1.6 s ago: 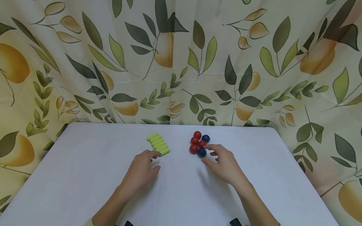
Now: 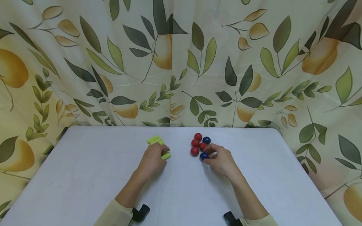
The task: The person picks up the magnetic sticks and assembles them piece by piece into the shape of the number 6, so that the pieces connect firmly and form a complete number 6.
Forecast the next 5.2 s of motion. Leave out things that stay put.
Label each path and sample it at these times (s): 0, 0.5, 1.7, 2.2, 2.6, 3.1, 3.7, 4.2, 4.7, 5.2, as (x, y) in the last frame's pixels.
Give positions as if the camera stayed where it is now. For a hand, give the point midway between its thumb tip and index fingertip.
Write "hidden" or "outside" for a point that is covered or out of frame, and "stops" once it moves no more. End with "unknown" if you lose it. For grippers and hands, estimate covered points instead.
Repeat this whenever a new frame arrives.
lime green magnetic stick: (165, 156) (165, 158) (175, 162) (179, 164) (181, 165) (184, 165) (186, 166) stops
blue magnetic ball: (204, 156) (205, 158) (205, 159) (202, 162) (199, 164) stops
left hand: (173, 156) (170, 158) (182, 163) (186, 164) (189, 164) (192, 164) (194, 165) (193, 165) (193, 166) (192, 161)
right hand: (210, 156) (211, 157) (210, 158) (207, 160) (206, 163) stops

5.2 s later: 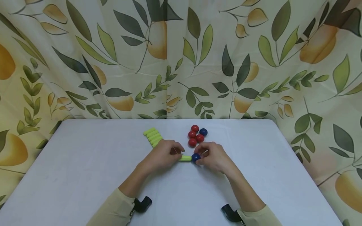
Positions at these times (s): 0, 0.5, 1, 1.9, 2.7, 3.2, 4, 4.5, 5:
red magnetic ball: (192, 143) (192, 143) (192, 143) (186, 145) (173, 148) (168, 155) (172, 157) stops
left hand: (189, 154) (192, 145) (197, 143) (195, 146) (182, 149) (177, 155) (181, 158) stops

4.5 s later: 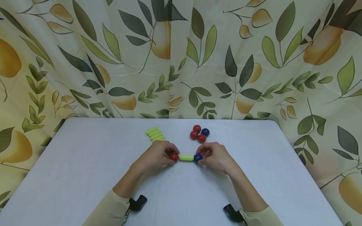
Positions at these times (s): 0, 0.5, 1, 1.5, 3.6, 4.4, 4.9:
lime green magnetic stick: hidden hidden hidden hidden (161, 149) (163, 157) (166, 168)
left hand: (184, 158) (184, 159) (184, 159) (183, 158) (171, 150) (171, 159) (175, 166)

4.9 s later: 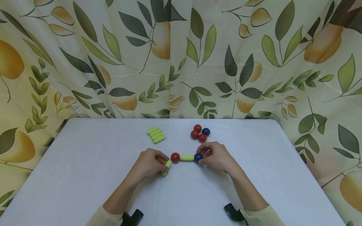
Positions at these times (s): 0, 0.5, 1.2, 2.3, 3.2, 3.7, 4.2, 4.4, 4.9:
lime green magnetic stick: (167, 168) (170, 172) (174, 170) stops
left hand: (175, 166) (179, 170) (181, 168) (181, 168) (180, 168) (178, 166) (177, 163) (177, 161) (180, 157)

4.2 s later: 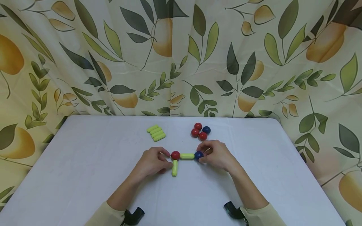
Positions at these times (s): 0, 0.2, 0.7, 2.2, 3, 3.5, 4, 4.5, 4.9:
red magnetic ball: (203, 136) (203, 136) (203, 136) (203, 136) (203, 137) (203, 139) (205, 140) (209, 143) (207, 147)
left hand: (178, 161) (178, 159) (180, 155) stops
right hand: (205, 155) (204, 155) (204, 155) (213, 141) (210, 135) (209, 137) (211, 138) (215, 141) (213, 146)

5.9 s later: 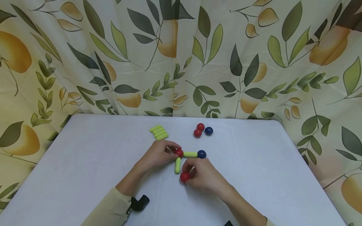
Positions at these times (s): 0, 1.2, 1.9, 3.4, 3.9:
red magnetic ball: (185, 178) (178, 180) stops
right hand: (190, 178) (185, 180) (184, 178) (200, 159) (206, 152)

